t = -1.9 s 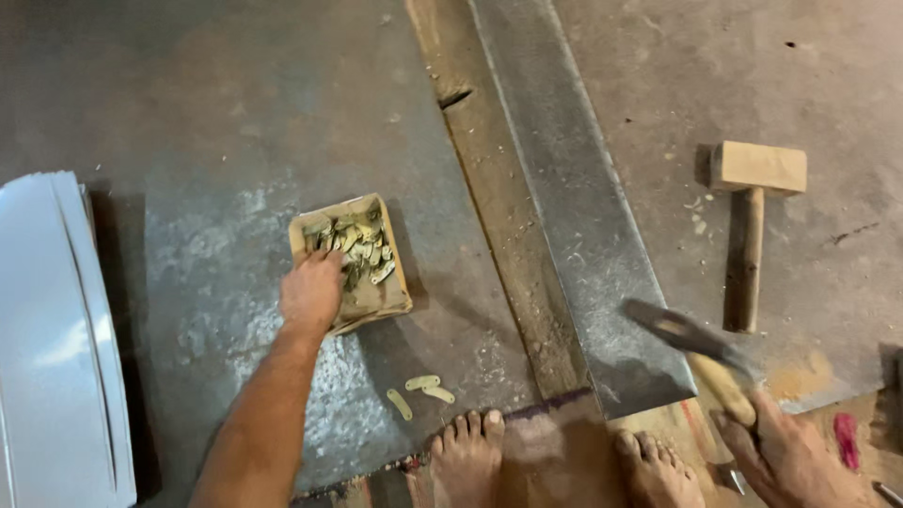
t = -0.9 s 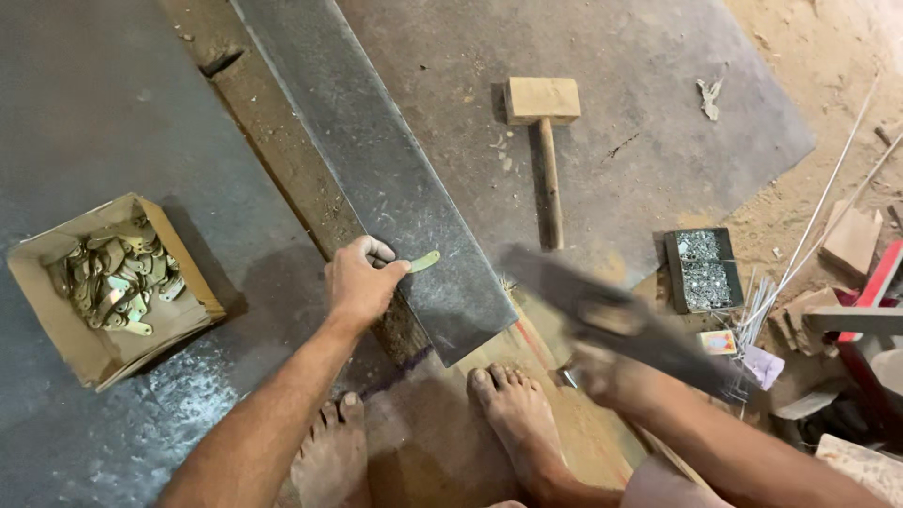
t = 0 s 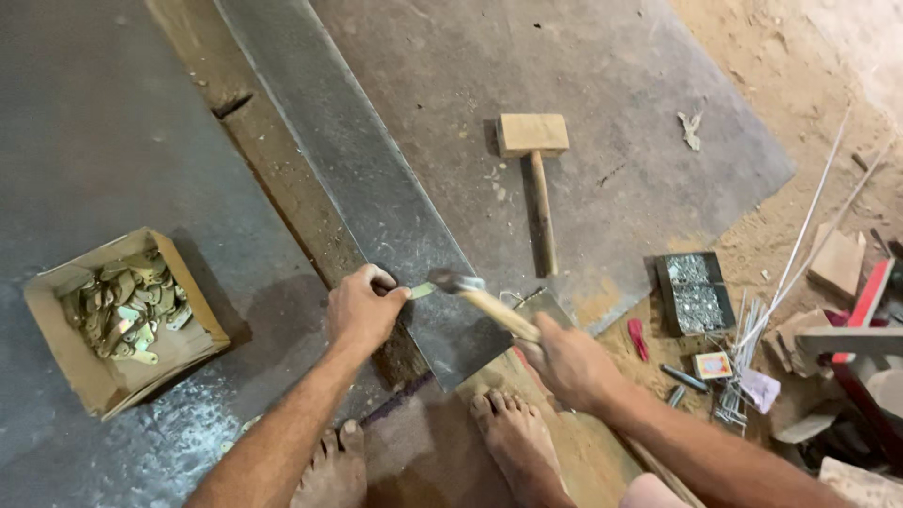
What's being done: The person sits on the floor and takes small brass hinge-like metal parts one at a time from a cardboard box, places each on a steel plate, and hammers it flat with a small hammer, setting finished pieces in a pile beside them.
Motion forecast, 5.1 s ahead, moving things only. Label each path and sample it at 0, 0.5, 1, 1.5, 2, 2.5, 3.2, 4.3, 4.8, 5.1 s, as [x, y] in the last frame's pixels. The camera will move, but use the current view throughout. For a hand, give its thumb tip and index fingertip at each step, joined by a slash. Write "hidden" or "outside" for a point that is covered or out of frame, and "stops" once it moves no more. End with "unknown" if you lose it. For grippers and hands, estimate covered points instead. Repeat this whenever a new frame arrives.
small steel hammer with wooden handle: [487, 305] [522, 334] [489, 304] [528, 258] [596, 233] [540, 292] [472, 332] [491, 285] [516, 336] [533, 346]
small curved brass plate: [420, 291] [431, 293] [421, 283] [425, 284] [381, 335] [229, 419] stops
small curved brass plate: hidden hidden hidden hidden hidden hidden [234, 299] [413, 303] [417, 302] [431, 308]
left hand: [404, 291]/[390, 285] [423, 286]/[421, 276] [409, 284]/[379, 282] [413, 285]/[382, 280] [361, 340]/[350, 328] [77, 328]/[54, 318] [207, 294]/[214, 287] [395, 298]/[382, 299] [415, 302]/[410, 292] [422, 293]/[421, 275]
right hand: [529, 346]/[551, 344] [556, 375]/[570, 379] [536, 337]/[546, 326] [563, 323]/[574, 324] [539, 360]/[543, 337] [507, 337]/[516, 325] [503, 376]/[521, 377] [526, 340]/[541, 338] [545, 380]/[568, 371] [560, 382]/[575, 380]

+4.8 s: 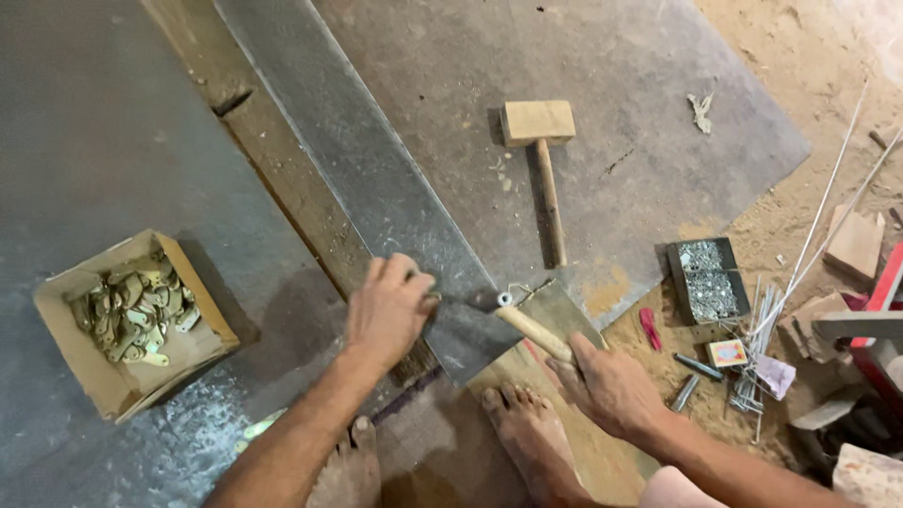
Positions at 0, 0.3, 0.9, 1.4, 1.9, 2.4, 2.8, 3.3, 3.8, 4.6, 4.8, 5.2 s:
small steel hammer with wooden handle: [529, 327] [547, 337] [546, 278] [659, 322] [546, 327] [531, 325] [522, 330] [511, 330] [538, 315] [516, 323] [501, 310] [611, 281]
small curved brass plate: [430, 296] [443, 302] [437, 298] [439, 298] [322, 395] [265, 406] stops
left hand: [430, 297]/[426, 287] [437, 288]/[435, 271] [427, 293]/[401, 291] [428, 294]/[402, 291] [296, 385]/[292, 366] [127, 311]/[93, 305] [109, 313]/[90, 305] [85, 315]/[65, 327] [401, 290]/[396, 283] [411, 288]/[403, 284] [412, 287]/[401, 283] [434, 295]/[438, 282]
right hand: [559, 370]/[582, 361] [574, 372]/[588, 370] [577, 334]/[585, 333] [571, 349]/[586, 332] [572, 365]/[582, 345] [555, 357]/[567, 344] [547, 363]/[564, 359] [535, 366]/[553, 366] [568, 357]/[582, 350] [537, 353]/[552, 338] [543, 355]/[567, 348] [588, 323]/[588, 325]

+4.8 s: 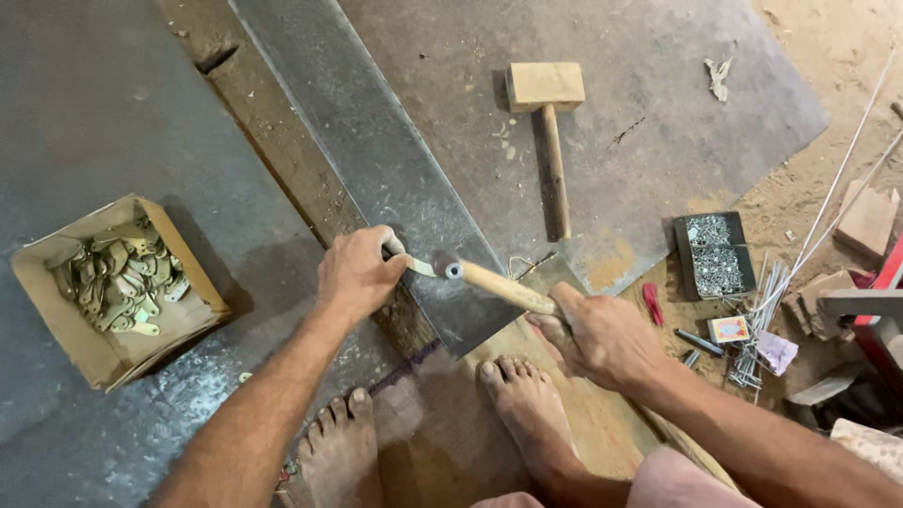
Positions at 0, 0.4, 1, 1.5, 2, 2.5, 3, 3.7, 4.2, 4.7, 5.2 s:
small steel hammer with wooden handle: [498, 285] [615, 256] [539, 250] [546, 250] [511, 275] [589, 197] [534, 295] [539, 289] [503, 285] [521, 261] [519, 293]
small curved brass plate: [419, 265] [433, 272] [425, 258] [428, 257] [427, 260] [273, 382] stops
left hand: [406, 260]/[396, 256] [430, 268]/[434, 256] [412, 253]/[389, 250] [422, 257]/[400, 262] [413, 264]/[393, 262] [140, 323]/[134, 311] [128, 324]/[148, 300] [415, 256]/[410, 239] [424, 254]/[405, 251] [425, 251]/[409, 253] [429, 247]/[411, 250]
right hand: [541, 331]/[565, 325] [589, 299]/[589, 301] [580, 311]/[592, 308] [574, 305]/[587, 295] [573, 319]/[581, 309] [488, 352]/[489, 330] [565, 342]/[584, 334] [566, 333]/[582, 341] [544, 317]/[565, 308] [552, 311]/[567, 295] [550, 314]/[567, 298]

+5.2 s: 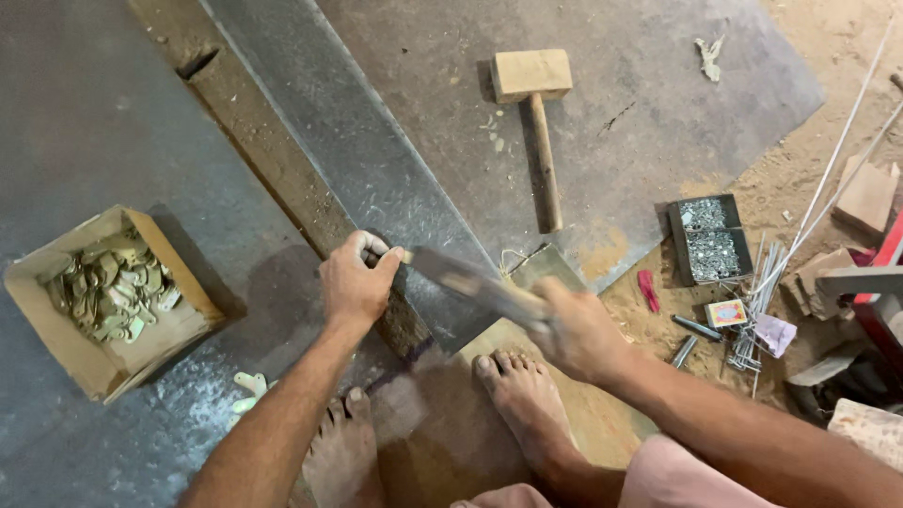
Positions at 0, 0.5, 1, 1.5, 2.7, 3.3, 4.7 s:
small steel hammer with wooden handle: [487, 292] [525, 305] [494, 291] [494, 276] [492, 273] [484, 303] [565, 291]
small curved brass plate: [405, 255] [412, 261] [419, 266] [425, 267] [281, 380] stops
left hand: [400, 248]/[383, 252] [419, 261]/[419, 249] [410, 263]/[394, 266] [411, 263]/[391, 265] [115, 316]/[88, 303] [114, 294]/[103, 283] [406, 263]/[391, 267]
right hand: [518, 311]/[536, 295] [549, 338]/[573, 339] [529, 315]/[551, 307] [533, 322]/[551, 310] [529, 325]/[543, 325] [515, 347]/[530, 335] [536, 322]/[554, 309]

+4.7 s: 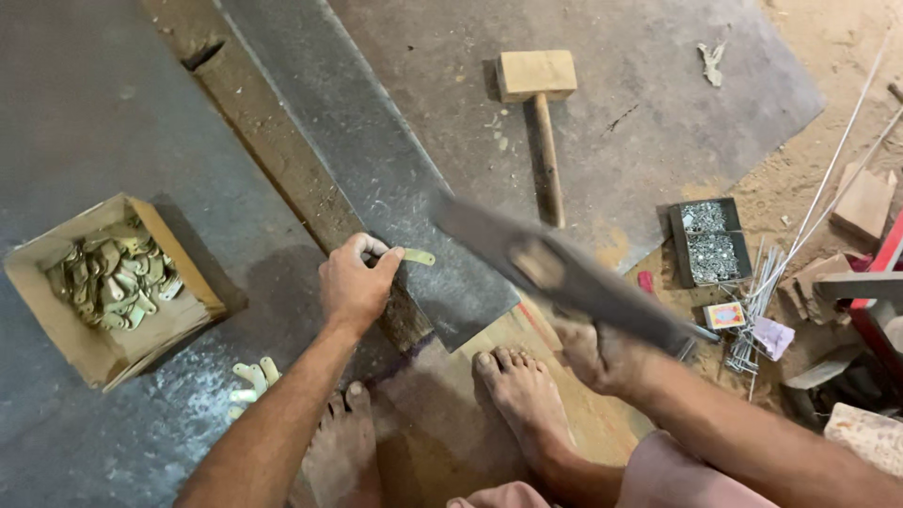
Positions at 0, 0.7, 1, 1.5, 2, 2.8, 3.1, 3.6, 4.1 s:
small steel hammer with wooden handle: [557, 279] [531, 286] [524, 306] [488, 287] [572, 230] [504, 284] [489, 292] [529, 287] [510, 298]
small curved brass plate: [418, 257] [423, 256] [421, 261] [417, 259] [369, 326] [290, 376] stops
small curved brass plate: hidden hidden hidden hidden hidden hidden [200, 289] [432, 266] [425, 263]
left hand: [399, 250]/[383, 254] [415, 242]/[414, 235] [410, 248]/[384, 256] [411, 253]/[382, 259] [352, 314]/[340, 299] [142, 295]/[117, 308] [183, 297]/[183, 287] [421, 260]/[406, 254] [422, 262]/[407, 258]
right hand: [528, 310]/[546, 297] [567, 327]/[582, 330] [547, 317]/[549, 307] [532, 320]/[550, 310] [557, 295]/[565, 284] [530, 335]/[549, 331] [527, 340]/[538, 331] [570, 330]/[575, 316] [552, 321]/[565, 308]

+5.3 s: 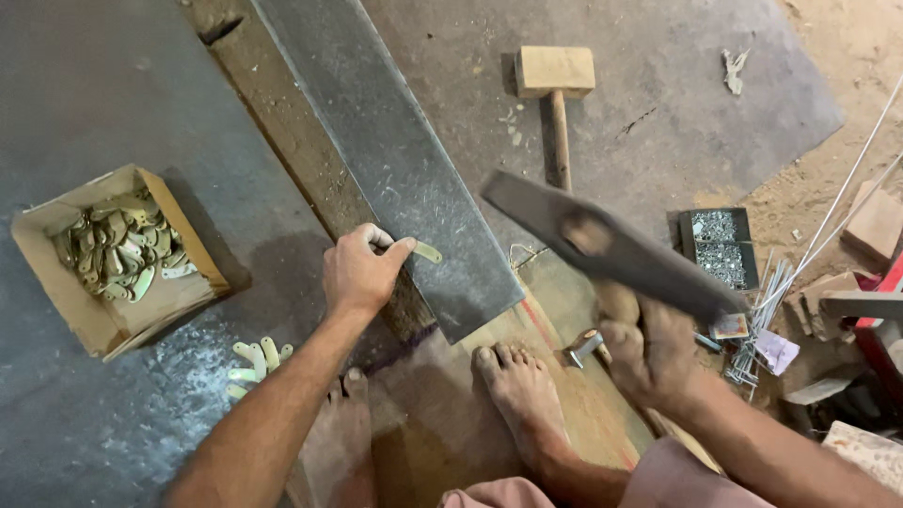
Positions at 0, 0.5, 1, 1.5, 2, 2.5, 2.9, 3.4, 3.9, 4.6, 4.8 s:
small steel hammer with wooden handle: [607, 261] [567, 308] [500, 281] [581, 175] [500, 268] [492, 272] [491, 269] [498, 274] [533, 265] [533, 284] [514, 256]
small curved brass plate: [426, 251] [428, 250] [419, 254] [275, 335] stops
small curved brass plate: hidden hidden hidden hidden hidden hidden hidden [96, 304] [249, 280] [441, 251] [441, 250]
left hand: [411, 243]/[390, 249] [408, 243]/[387, 250] [393, 250]/[377, 243] [130, 252]/[121, 243] [136, 214]/[108, 196] [131, 222]/[111, 218] [144, 219]/[124, 221] [98, 282]/[83, 267] [394, 247]/[402, 238] [411, 304]/[403, 290] [409, 303]/[402, 286]
right hand: [585, 310]/[594, 305] [545, 321]/[563, 316] [547, 324]/[561, 317] [460, 372]/[461, 350] [519, 318]/[532, 316] [515, 317]/[529, 310] [514, 314]/[527, 312] [521, 319]/[537, 325] [554, 320]/[566, 324] [553, 321]/[562, 312] [558, 313]/[572, 306]

